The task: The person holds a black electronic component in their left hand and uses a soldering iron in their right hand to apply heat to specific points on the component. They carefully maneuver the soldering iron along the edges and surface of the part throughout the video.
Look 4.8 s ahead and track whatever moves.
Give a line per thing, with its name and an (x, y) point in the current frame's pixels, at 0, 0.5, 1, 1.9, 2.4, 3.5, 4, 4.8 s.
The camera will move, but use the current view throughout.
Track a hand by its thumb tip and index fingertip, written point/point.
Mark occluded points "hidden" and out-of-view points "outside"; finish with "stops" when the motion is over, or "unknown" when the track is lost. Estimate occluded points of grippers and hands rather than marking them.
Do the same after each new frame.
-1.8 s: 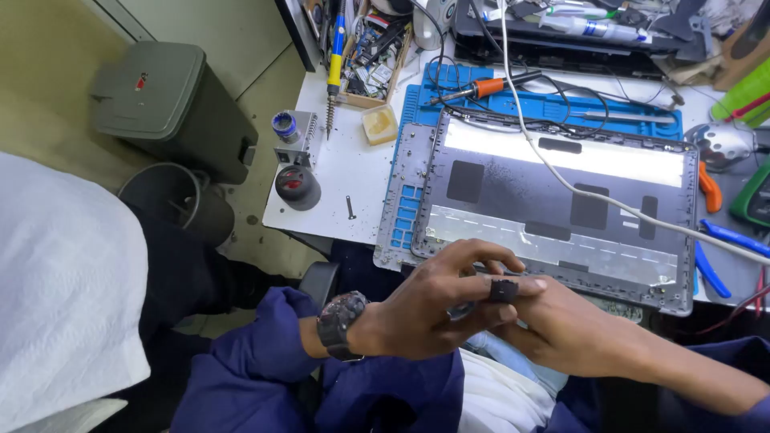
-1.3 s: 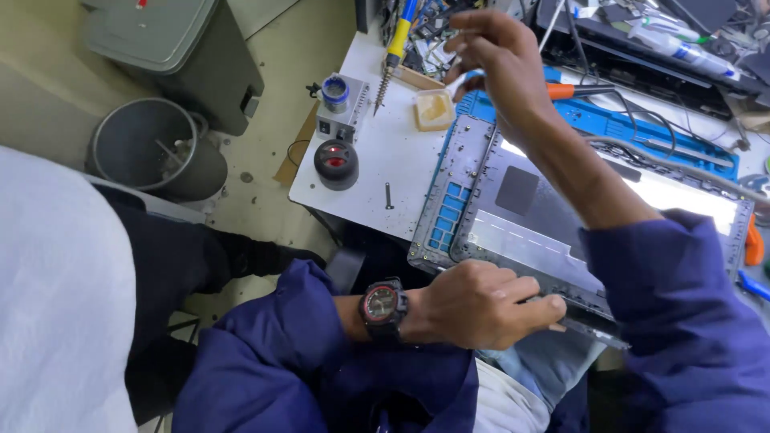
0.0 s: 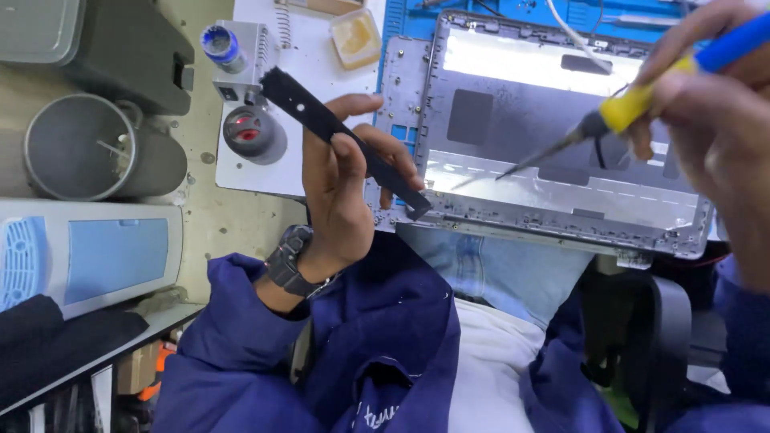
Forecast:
long black plastic strip: (337, 135) (366, 97) (436, 119) (388, 121) (407, 117) (415, 140) (409, 142) (407, 144)
blue and yellow soldering iron: (644, 96) (584, 198) (592, 205) (626, 187) (578, 208) (558, 221) (551, 233) (550, 233)
left hand: (338, 140)/(370, 111) (436, 148)/(425, 96) (439, 148)/(424, 86) (416, 123)/(421, 132) (428, 127)/(434, 120) (426, 150)/(429, 139) (419, 148)/(421, 144) (415, 148)/(418, 145)
right hand: (659, 73)/(647, 75) (557, 207)/(553, 197) (578, 209)/(569, 202) (590, 192)/(608, 183) (548, 217)/(572, 201) (536, 212)/(553, 208) (527, 233)/(545, 221) (533, 230)/(538, 229)

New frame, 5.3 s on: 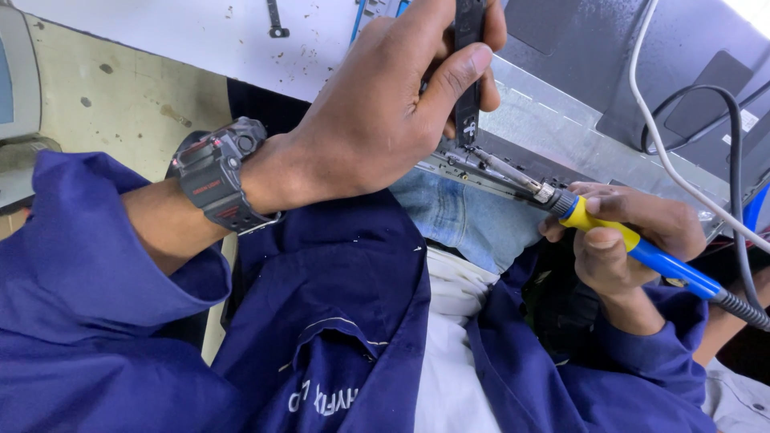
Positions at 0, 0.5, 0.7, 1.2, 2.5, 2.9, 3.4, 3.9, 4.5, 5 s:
long black plastic strip: (468, 36) (467, 34) (470, 34) (470, 35) (478, 86) (473, 96) (479, 94) stops
left hand: (484, 50)/(495, 45) (486, 45)/(499, 39) (490, 47)/(500, 42) (490, 49)/(503, 45) (494, 46)/(503, 60) (494, 41)/(488, 91) (500, 46)/(499, 97) (502, 46)/(501, 101) (499, 50)/(504, 89) (500, 49)/(507, 66)
right hand: (605, 232)/(594, 214) (604, 238)/(595, 209) (601, 238)/(593, 208) (590, 240)/(590, 207) (614, 245)/(601, 212) (627, 244)/(607, 213) (618, 246)/(601, 213) (614, 242)/(599, 210) (605, 243)/(596, 207) (600, 246)/(594, 204)

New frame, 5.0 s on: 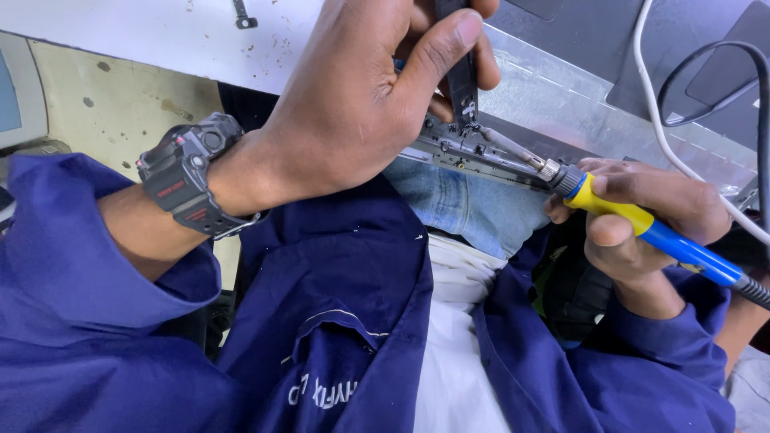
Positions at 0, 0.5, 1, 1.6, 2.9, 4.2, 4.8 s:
long black plastic strip: (462, 75) (463, 79) (462, 79) (463, 73) (460, 65) (456, 11) outside
blue and yellow soldering iron: (622, 212) (628, 211) (628, 209) (629, 215) (629, 211) (625, 213) (659, 199)
left hand: (476, 21)/(491, 40) (479, 21)/(495, 26) (479, 22)/(493, 30) (484, 15)/(495, 18) (481, 19)/(495, 13) (475, 20)/(489, 12) (541, 1)/outside
right hand: (606, 235)/(601, 187) (639, 231)/(608, 188) (628, 226)/(609, 185) (624, 241)/(608, 187) (628, 233)/(606, 187) (629, 241)/(608, 193) (597, 192)/(663, 174)

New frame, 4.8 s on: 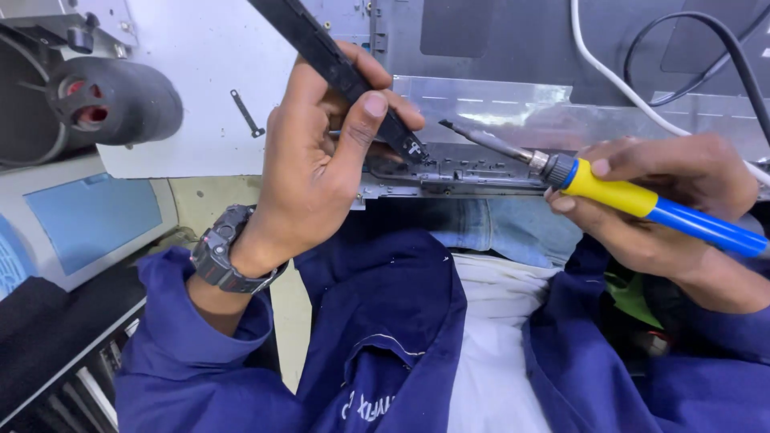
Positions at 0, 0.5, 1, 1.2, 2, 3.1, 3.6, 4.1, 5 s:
long black plastic strip: (331, 63) (356, 63) (365, 67) (362, 64) (366, 69) (367, 78) (368, 79) (371, 80) (364, 99)
blue and yellow soldering iron: (616, 192) (600, 198) (599, 196) (592, 197) (584, 200) (583, 202) (580, 203) (588, 197) (611, 185)
left hand: (379, 98)/(382, 80) (396, 99)/(400, 86) (400, 102)/(405, 81) (400, 100)/(405, 80) (400, 102)/(405, 82) (397, 102)/(401, 85) (398, 102)/(402, 85) (399, 102)/(404, 82) (382, 117)/(384, 103)
right hand: (558, 196)/(611, 169) (545, 191)/(585, 206) (573, 224)/(567, 178) (548, 194)/(573, 177) (540, 193)/(550, 178) (543, 196)/(557, 178) (538, 198)/(551, 181) (545, 187)/(558, 198) (587, 203)/(595, 180)

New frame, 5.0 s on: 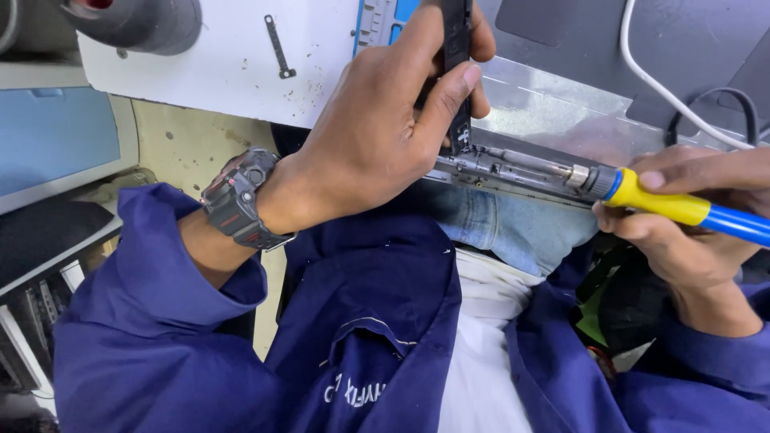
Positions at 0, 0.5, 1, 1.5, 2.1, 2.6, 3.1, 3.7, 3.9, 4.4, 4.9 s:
long black plastic strip: (456, 46) (454, 48) (454, 48) (453, 47) (456, 41) (456, 37) (453, 30) (449, 34) (450, 32) (448, 31) (440, 32)
blue and yellow soldering iron: (659, 201) (667, 195) (652, 206) (650, 208) (646, 208) (639, 210) (646, 206) (637, 213) stops
left hand: (471, 72)/(478, 56) (468, 70)/(475, 58) (468, 70)/(475, 54) (469, 69)/(475, 52) (473, 68)/(477, 55) (474, 66)/(478, 53) (473, 64)/(478, 48) (469, 64)/(471, 46) (469, 64)/(474, 45) (468, 63)/(474, 43) (462, 60)/(468, 40)
right hand: (633, 214)/(638, 193) (638, 209)/(639, 184) (611, 178)/(650, 195) (600, 183)/(639, 196) (595, 193)/(630, 189) (581, 198)/(610, 190) (591, 195)/(621, 189) (579, 203)/(611, 196) stops

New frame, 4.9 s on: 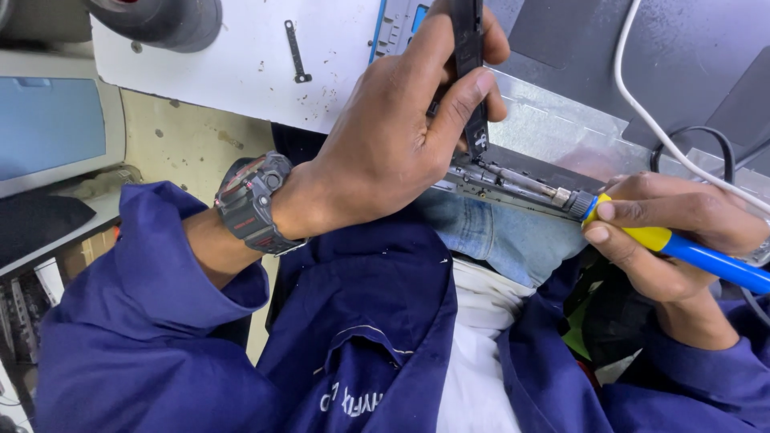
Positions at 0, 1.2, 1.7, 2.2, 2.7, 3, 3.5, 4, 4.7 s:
long black plastic strip: (468, 51) (473, 52) (471, 49) (476, 57) (476, 55) (474, 58) (471, 56) (460, 47) (451, 65)
blue and yellow soldering iron: (638, 230) (638, 226) (638, 225) (650, 225) (638, 230) (633, 230) (644, 229) (656, 231) (644, 229)
left hand: (487, 78)/(494, 59) (490, 81)/(495, 62) (488, 79)/(495, 61) (491, 85)/(494, 76) (491, 85)/(497, 67) (490, 85)/(492, 67) (487, 81)/(492, 64) (479, 61)/(491, 40) (465, 73)/(478, 53)
right hand: (584, 220)/(615, 211) (590, 213)/(615, 205) (588, 217)/(616, 205) (606, 209)/(624, 201) (586, 219)/(610, 213) (580, 219)/(606, 213) (595, 218)/(621, 218) (623, 218)/(635, 205) (652, 236)/(622, 203)

